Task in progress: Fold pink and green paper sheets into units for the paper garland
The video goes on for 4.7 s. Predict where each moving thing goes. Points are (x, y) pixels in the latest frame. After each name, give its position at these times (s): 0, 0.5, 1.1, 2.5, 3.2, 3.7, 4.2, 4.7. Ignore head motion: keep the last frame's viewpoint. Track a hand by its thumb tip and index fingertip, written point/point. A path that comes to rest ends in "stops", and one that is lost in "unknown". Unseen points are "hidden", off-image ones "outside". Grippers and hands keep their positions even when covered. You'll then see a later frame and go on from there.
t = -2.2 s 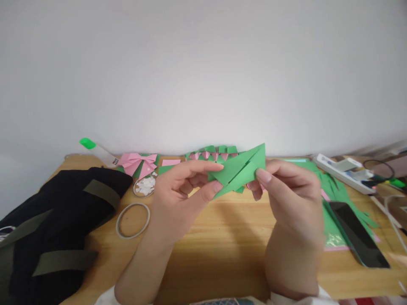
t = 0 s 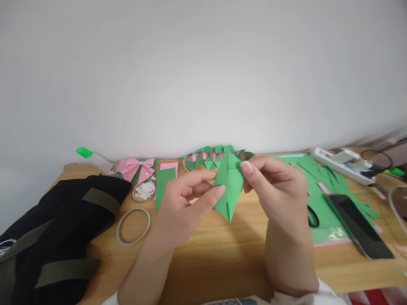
folded green paper sheet: (229, 184) (231, 179) (218, 174) (219, 161) (212, 166) (214, 177) (215, 172) (222, 153)
left hand: (223, 187)/(223, 176) (217, 191)/(229, 162) (204, 165)/(208, 182) (210, 172)/(207, 157) (196, 159)/(195, 163) (199, 165)/(195, 170) (205, 168)/(210, 172) (205, 167)/(198, 167)
right hand: (240, 164)/(242, 180) (245, 161)/(247, 153) (244, 169)/(226, 169) (235, 168)/(226, 159) (229, 175)/(225, 156) (211, 178)/(215, 191) (215, 194)/(221, 198) (224, 164)/(229, 178)

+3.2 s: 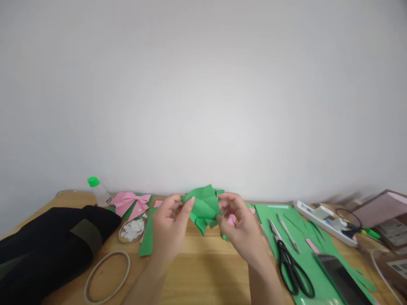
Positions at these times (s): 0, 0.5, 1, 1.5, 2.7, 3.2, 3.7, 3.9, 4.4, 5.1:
folded green paper sheet: (205, 207) (206, 216) (207, 212) (214, 196) (214, 213) (214, 217) (214, 219) (213, 221) stops
left hand: (194, 199)/(192, 202) (195, 204)/(192, 208) (200, 208)/(203, 211) (199, 207)/(194, 206) (198, 215)/(207, 219) (195, 218)/(209, 219) (191, 221)/(209, 223) (192, 222)/(208, 223) (194, 224)/(208, 225) (198, 222)/(210, 223)
right hand: (218, 216)/(216, 199) (204, 217)/(206, 231) (205, 234)/(210, 239) (214, 206)/(218, 219) (225, 215)/(217, 214) (224, 218)/(216, 217) (222, 218)/(218, 217) (216, 221)/(214, 220) (214, 221)/(213, 222) (214, 219)/(214, 217)

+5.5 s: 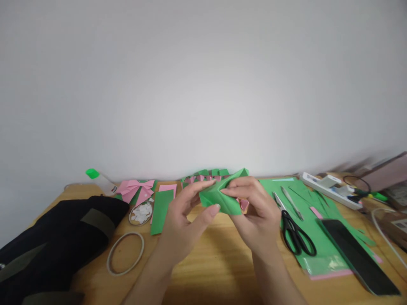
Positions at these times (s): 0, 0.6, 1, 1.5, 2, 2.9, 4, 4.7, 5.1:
folded green paper sheet: (219, 194) (221, 202) (222, 205) (223, 203) (222, 203) (219, 196) (220, 195) (219, 194) (219, 190)
left hand: (217, 204)/(217, 185) (213, 202)/(223, 190) (211, 204)/(221, 193) (210, 203)/(218, 200) (209, 204)/(218, 199) (211, 199)/(213, 191) (202, 189)/(209, 187) (207, 190)/(206, 189) (208, 189)/(203, 188)
right hand: (225, 196)/(221, 196) (219, 200)/(217, 202) (219, 201)/(216, 202) (219, 203)/(216, 203) (219, 203)/(214, 202) (220, 200)/(214, 200) (222, 202)/(218, 200) (218, 201)/(217, 208) (222, 188)/(223, 200)

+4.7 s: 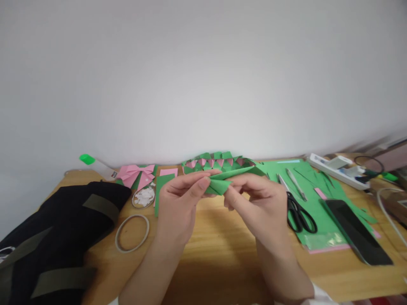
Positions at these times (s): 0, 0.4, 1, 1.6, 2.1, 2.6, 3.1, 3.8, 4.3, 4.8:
folded green paper sheet: (224, 180) (224, 175) (222, 170) (227, 174) (228, 176) (231, 174) (230, 174) (223, 183) (225, 192) (223, 195)
left hand: (209, 176)/(209, 174) (211, 174)/(206, 173) (212, 173)/(207, 173) (218, 181)/(220, 174) (213, 177)/(219, 174) (219, 181)/(225, 170) (230, 195)/(227, 164) (218, 179)/(216, 167) (222, 189)/(224, 167) (213, 183)/(218, 162)
right hand: (223, 186)/(222, 194) (228, 173)/(228, 185) (225, 179)/(219, 178) (230, 180)/(229, 186) (228, 177)/(232, 183) (235, 170)/(237, 175) (235, 169)/(237, 173) (234, 176)/(227, 171) (235, 178)/(229, 181) (235, 178)/(228, 183)

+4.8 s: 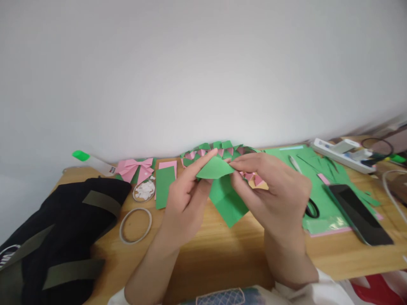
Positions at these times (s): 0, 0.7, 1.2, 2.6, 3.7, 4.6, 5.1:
folded green paper sheet: (224, 186) (220, 197) (222, 195) (228, 194) (227, 195) (226, 198) (230, 188)
left hand: (212, 174)/(217, 151) (206, 174)/(219, 165) (206, 183)/(226, 171) (203, 179)/(210, 176) (216, 181)/(218, 180) (219, 182)/(219, 186) (217, 179)/(216, 178)
right hand: (237, 168)/(229, 173) (232, 172)/(223, 178) (233, 173)/(223, 175) (230, 176)/(228, 176) (230, 175)/(226, 174) (224, 184)/(217, 179) (230, 179)/(232, 168)

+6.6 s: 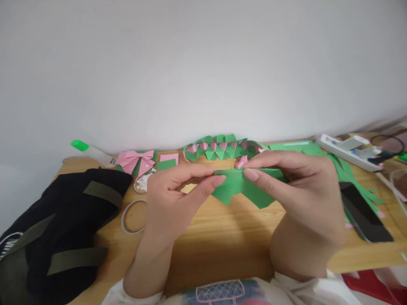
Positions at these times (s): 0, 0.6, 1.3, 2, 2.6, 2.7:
left hand: (221, 175)/(220, 169) (226, 183)/(227, 177) (220, 169)/(221, 168) (219, 167)/(220, 170) (217, 166)/(216, 166) (217, 165)/(216, 165)
right hand: (243, 171)/(244, 172) (243, 178)/(242, 180) (244, 179)/(231, 170) (237, 172)/(229, 172) (242, 167)/(237, 175) (242, 170)/(237, 174)

